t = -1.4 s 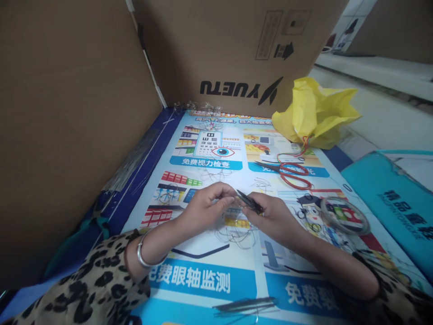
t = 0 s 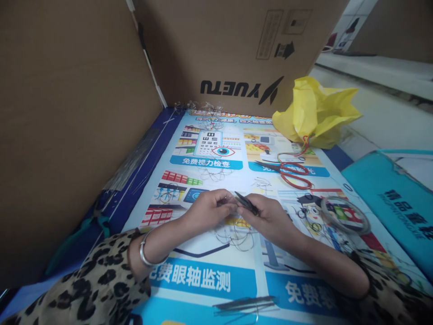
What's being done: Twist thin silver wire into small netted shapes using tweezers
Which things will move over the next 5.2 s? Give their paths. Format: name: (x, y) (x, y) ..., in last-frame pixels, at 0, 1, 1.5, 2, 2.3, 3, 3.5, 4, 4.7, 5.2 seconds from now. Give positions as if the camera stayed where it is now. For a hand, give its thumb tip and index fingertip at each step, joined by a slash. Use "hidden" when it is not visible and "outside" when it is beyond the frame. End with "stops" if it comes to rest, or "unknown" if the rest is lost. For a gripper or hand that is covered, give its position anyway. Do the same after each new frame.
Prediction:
black needle-nose pliers: (250, 205) (257, 196) (253, 203) (253, 204) (249, 208) (249, 205) (247, 207) (248, 208) (248, 206) (250, 204)
left hand: (233, 207)/(238, 207) (227, 205)/(232, 208) (227, 206)/(232, 209) (227, 206)/(234, 208) (227, 205)/(234, 207) (228, 200)/(228, 200) (227, 205)/(229, 199) (227, 205)/(229, 200) (229, 205)/(227, 198) (230, 201)/(226, 197)
right hand: (241, 208)/(249, 216) (246, 201)/(241, 199) (244, 206)/(241, 203) (252, 205)/(247, 204) (258, 207)/(258, 207) (259, 204)/(259, 204) (258, 204)/(258, 208) (256, 206)/(257, 209) (253, 205)/(257, 208) (256, 202)/(258, 205)

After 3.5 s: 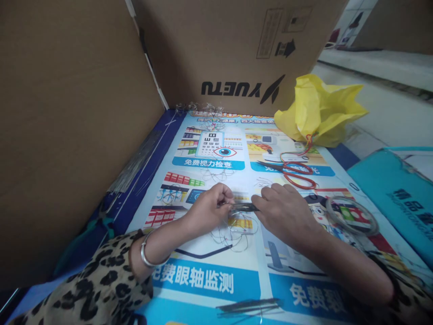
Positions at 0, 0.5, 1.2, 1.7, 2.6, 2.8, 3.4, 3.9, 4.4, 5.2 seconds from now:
left hand: (229, 206)/(231, 200) (229, 206)/(230, 201) (231, 206)/(229, 199) (232, 202)/(227, 198) (229, 209)/(231, 202) (230, 210)/(231, 203) (231, 204)/(229, 199) (231, 208)/(230, 202) (232, 214)/(229, 204) (232, 210)/(228, 202)
right hand: (260, 204)/(260, 209) (259, 207)/(260, 209) (256, 205)/(260, 209) (258, 202)/(261, 206) (262, 205)/(262, 209) (263, 205)/(263, 211) (252, 206)/(259, 210) (251, 209)/(256, 211) (259, 205)/(261, 209) (258, 205)/(258, 208)

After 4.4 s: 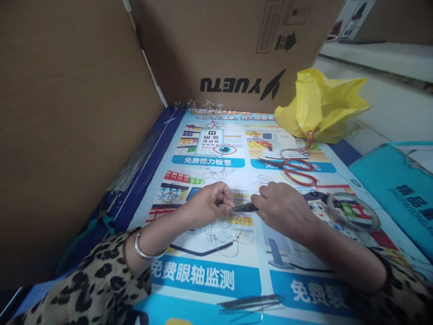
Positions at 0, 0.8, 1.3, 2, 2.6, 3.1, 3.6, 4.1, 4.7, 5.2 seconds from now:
black needle-nose pliers: (250, 208) (249, 206) (251, 203) (253, 201) (250, 202) (250, 202) stops
silver wire net: (223, 227) (223, 226) (229, 223) (231, 219) stops
left hand: (232, 212)/(229, 202) (232, 207)/(228, 200) (231, 201)/(228, 196) (229, 200)/(227, 196) (228, 200)/(229, 197) (227, 201)/(228, 198) (228, 200)/(228, 198) (228, 199)/(237, 198) (229, 197)/(234, 204) (228, 197)/(234, 203)
right hand: (259, 202)/(261, 207) (259, 203)/(258, 205) (250, 204)/(257, 207) (260, 199)/(264, 203) (264, 201)/(264, 204) (263, 199)/(263, 203) (266, 198)/(262, 202) (259, 199)/(260, 202) (254, 200)/(258, 202) (260, 198)/(262, 201)

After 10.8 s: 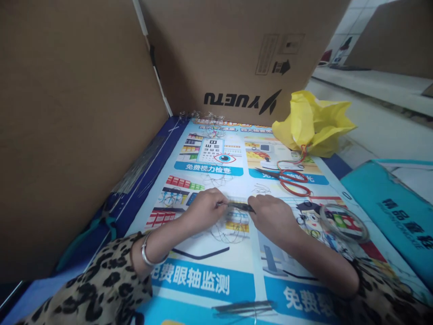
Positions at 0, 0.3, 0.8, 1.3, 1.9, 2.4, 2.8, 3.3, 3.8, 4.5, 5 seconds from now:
black needle-nose pliers: (246, 208) (248, 205) (248, 206) (241, 201) (238, 207) (239, 204) (238, 203) (240, 207) (236, 217) (234, 236) (234, 238)
silver wire net: (229, 222) (226, 221) (220, 218) (223, 221) (225, 231) (229, 232) (233, 234) (232, 239) (229, 241) (223, 236) (221, 234)
left hand: (225, 206)/(230, 209) (221, 211)/(224, 199) (207, 203)/(213, 201) (207, 210)/(208, 203) (207, 213)/(208, 212) (215, 219)/(216, 216) (217, 226)/(220, 220) (216, 225)/(218, 222) (214, 223)/(216, 222) (212, 221)/(214, 222) (210, 222)/(215, 220)
right hand: (255, 209)/(254, 210) (251, 207)/(251, 207) (248, 208)/(247, 206) (233, 206)/(232, 204) (231, 218)/(225, 208) (229, 216)/(226, 209) (230, 218)/(226, 211) (237, 228)/(225, 210) (239, 233)/(223, 216) (232, 239)/(231, 233) (237, 237)/(228, 238)

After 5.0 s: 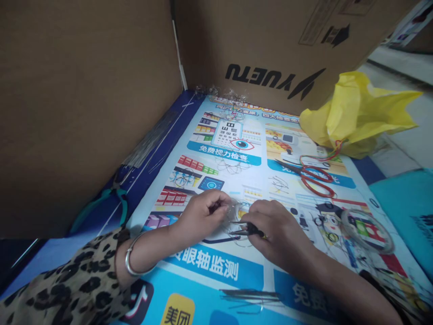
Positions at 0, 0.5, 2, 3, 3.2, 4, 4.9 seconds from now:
black needle-nose pliers: (249, 228) (256, 219) (248, 225) (268, 198) (266, 198) (265, 200) (261, 202)
silver wire net: (236, 222) (235, 213) (237, 209) (242, 206) (241, 207) (242, 208) (241, 214)
left hand: (225, 208)/(231, 207) (223, 208)/(231, 201) (231, 206)/(231, 197) (228, 207)/(230, 198) (229, 207)/(230, 199) (231, 208)/(231, 200) (232, 210)/(233, 202)
right hand: (253, 228)/(242, 226) (253, 216)/(246, 216) (251, 219)/(243, 215) (254, 201)/(257, 200) (253, 203)/(254, 198) (255, 204)/(251, 194) (253, 209)/(247, 197)

